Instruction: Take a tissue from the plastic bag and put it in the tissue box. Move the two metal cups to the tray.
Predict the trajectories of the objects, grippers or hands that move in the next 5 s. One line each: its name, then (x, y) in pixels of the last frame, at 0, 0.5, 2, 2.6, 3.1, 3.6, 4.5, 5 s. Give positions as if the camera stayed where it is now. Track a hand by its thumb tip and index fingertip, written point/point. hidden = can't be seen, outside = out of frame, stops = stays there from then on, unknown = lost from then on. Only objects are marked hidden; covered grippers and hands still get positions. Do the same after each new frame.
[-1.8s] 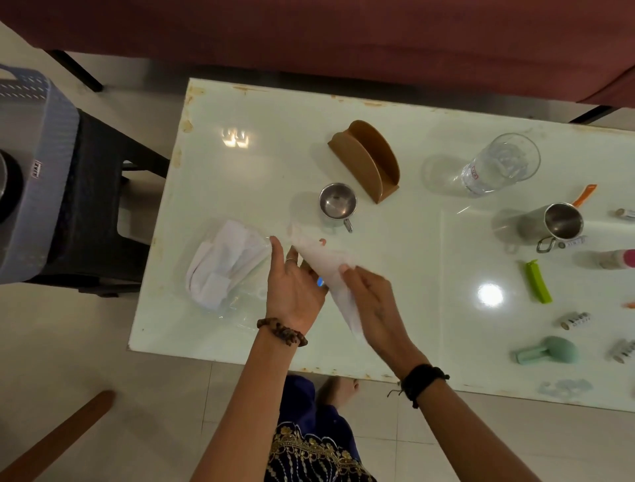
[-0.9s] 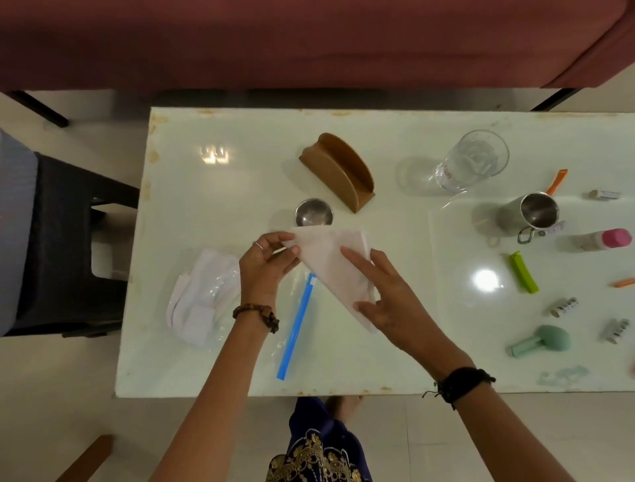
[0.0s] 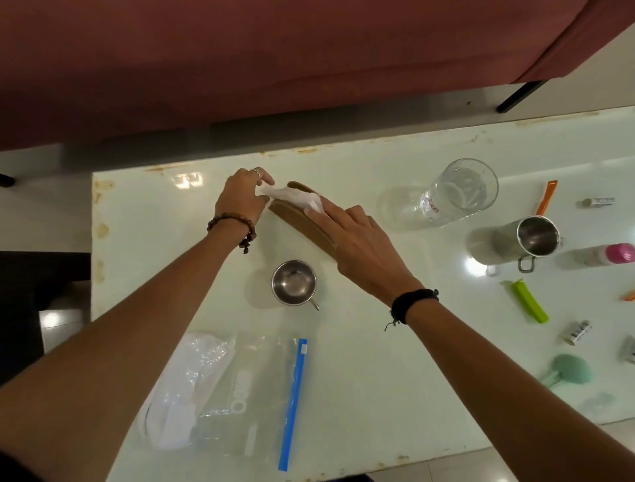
white folded tissue: (294, 198) (319, 216) (366, 225) stops
brown tissue holder: (303, 221) (307, 222) (355, 223) stops
small steel cup: (294, 282) (294, 282) (294, 282) (305, 286) (479, 286) (436, 278) outside outside
tall steel cup: (531, 238) (531, 238) (531, 238) (531, 238) (531, 238) (545, 245) outside outside
left hand: (269, 194)/(269, 182) (301, 223)/(307, 239) (284, 291)/(255, 284) (318, 301)/(320, 309) (497, 296)/(514, 309) (457, 298)/(467, 312) outside outside
right hand: (348, 241)/(310, 201) (347, 235)/(332, 218) (399, 294)/(392, 276) (404, 312)/(397, 304) (554, 257)/(539, 271) (548, 258)/(544, 272) outside outside

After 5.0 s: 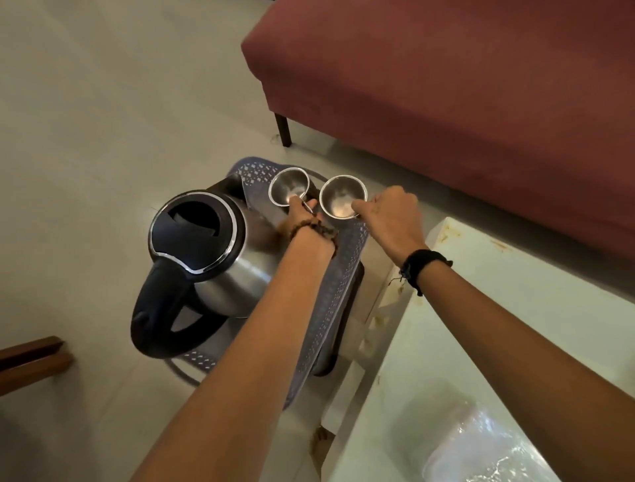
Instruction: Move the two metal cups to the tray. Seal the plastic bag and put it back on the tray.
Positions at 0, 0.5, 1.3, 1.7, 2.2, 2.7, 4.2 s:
small steel cup: (289, 188) (281, 196) (261, 186) stops
tall steel cup: (343, 197) (331, 208) (307, 205) stops
clear zip bag of tissues with blue seal: (486, 449) (486, 449) (486, 449) (486, 449) (486, 449) (462, 462) outside
left hand: (297, 194)/(317, 193) (297, 201)/(313, 207) (277, 195)/(292, 202) (280, 198)/(276, 215) (498, 477)/(498, 444) outside outside
right hand: (355, 202)/(374, 220) (344, 214)/(357, 229) (324, 205)/(329, 225) (333, 225)/(332, 233) (530, 428)/(525, 421) outside outside

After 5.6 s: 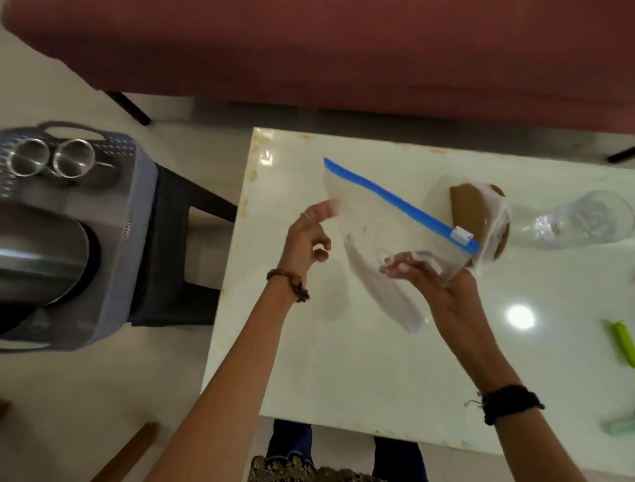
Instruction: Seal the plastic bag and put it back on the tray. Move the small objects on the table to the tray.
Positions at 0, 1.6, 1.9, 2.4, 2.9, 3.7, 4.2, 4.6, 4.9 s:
clear zip bag of tissues with blue seal: (397, 244) (87, 147) (78, 140) (77, 158) stops
lime green bag clip: (624, 343) (624, 343) (624, 343) (624, 343) (624, 343) (624, 343) outside outside outside
left hand: (326, 234)/(339, 205) (65, 180)/(7, 165) (76, 177)/(45, 188) (130, 232)/(103, 196) (421, 349)/(431, 304) outside (620, 356)/outside outside outside
right hand: (405, 267)/(391, 272) (77, 186)/(87, 176) (84, 186)/(83, 194) (148, 194)/(140, 183) (483, 329)/(481, 316) outside outside outside outside

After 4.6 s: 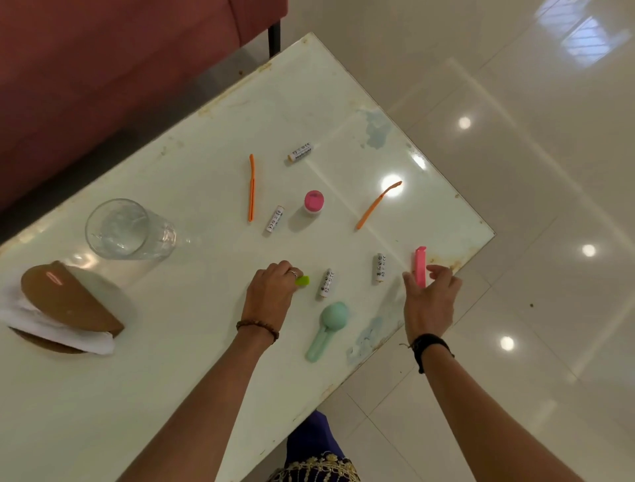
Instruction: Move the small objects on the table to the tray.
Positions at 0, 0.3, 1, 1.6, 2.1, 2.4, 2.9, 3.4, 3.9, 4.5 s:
lime green bag clip: (301, 281) (296, 283) outside outside outside outside stops
pink bag clip: (420, 267) (413, 265) outside outside outside stops
thin orange clip: (252, 188) (252, 188) (252, 188) (252, 188) (252, 188) (252, 188) (252, 188) (252, 188) (249, 191) outside
thin orange clip: (377, 204) (377, 204) (377, 204) (377, 204) (377, 204) (377, 204) (377, 204) (377, 204) (380, 211) outside
left hand: (297, 292)/(296, 287) (297, 285)/(294, 275) outside outside outside outside (186, 364)/(192, 349) (249, 219)/(239, 206) (247, 215)/(247, 209) outside
right hand: (409, 273)/(428, 270) (409, 276)/(416, 276) outside outside outside outside (224, 352)/(222, 342) (364, 210)/(373, 220) (370, 213)/(372, 227) outside

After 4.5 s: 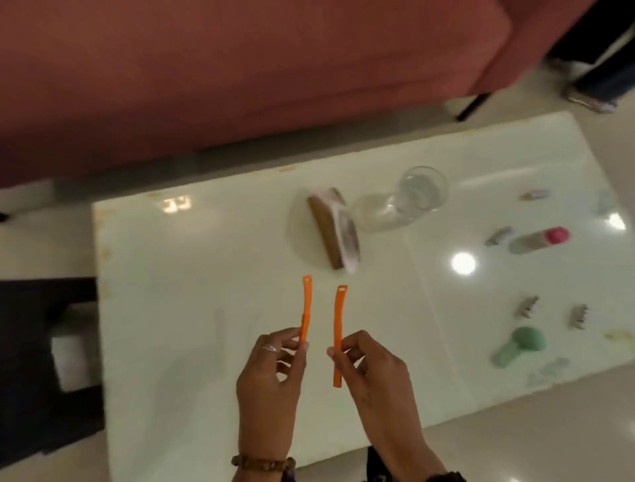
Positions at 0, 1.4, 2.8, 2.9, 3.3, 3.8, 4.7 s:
thin orange clip: (307, 309) hidden hidden hidden outside stops
thin orange clip: (338, 333) hidden hidden hidden outside stops
small white battery: (499, 237) (499, 237) (478, 278) (422, 285) (18, 370) outside hidden
small white battery: (529, 306) (529, 306) (495, 308) (448, 310) (83, 359) outside hidden
left hand: (305, 344)/(306, 331) (238, 361)/(244, 357) (479, 285)/(499, 271) (426, 292)/(440, 275) (28, 376)/(2, 364) outside (212, 325)/(223, 317)
right hand: (328, 348)/(335, 362) (278, 334)/(274, 333) (515, 290)/(512, 294) (464, 293)/(463, 295) (75, 337)/(76, 339) outside (245, 309)/(242, 309)

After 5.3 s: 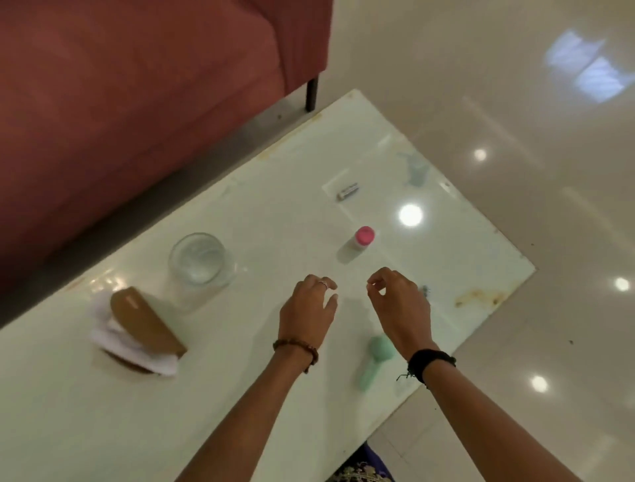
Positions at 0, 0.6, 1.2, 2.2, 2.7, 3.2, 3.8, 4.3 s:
small white battery: (347, 192) (356, 188) (248, 382) outside outside hidden hidden hidden
small white battery: (425, 292) (421, 286) (284, 384) outside outside stops
small bottle with pink cap: (363, 238) (363, 238) (363, 238) (363, 238) (363, 238) (363, 238) (363, 238) (319, 295)
mint green scoop: (377, 357) (377, 357) (377, 357) (377, 357) (377, 357) (377, 357) (377, 357) (351, 365)
left hand: (334, 289)/(333, 281) (345, 194)/(353, 180) (255, 388)/(238, 356) outside outside (234, 416)/(238, 410) (376, 259)/(356, 211) (335, 301)/(323, 287)
right hand: (375, 284)/(371, 285) (429, 289)/(423, 273) (274, 376)/(271, 372) outside outside (244, 397)/(233, 406) (370, 341)/(390, 323) (342, 358)/(351, 341)

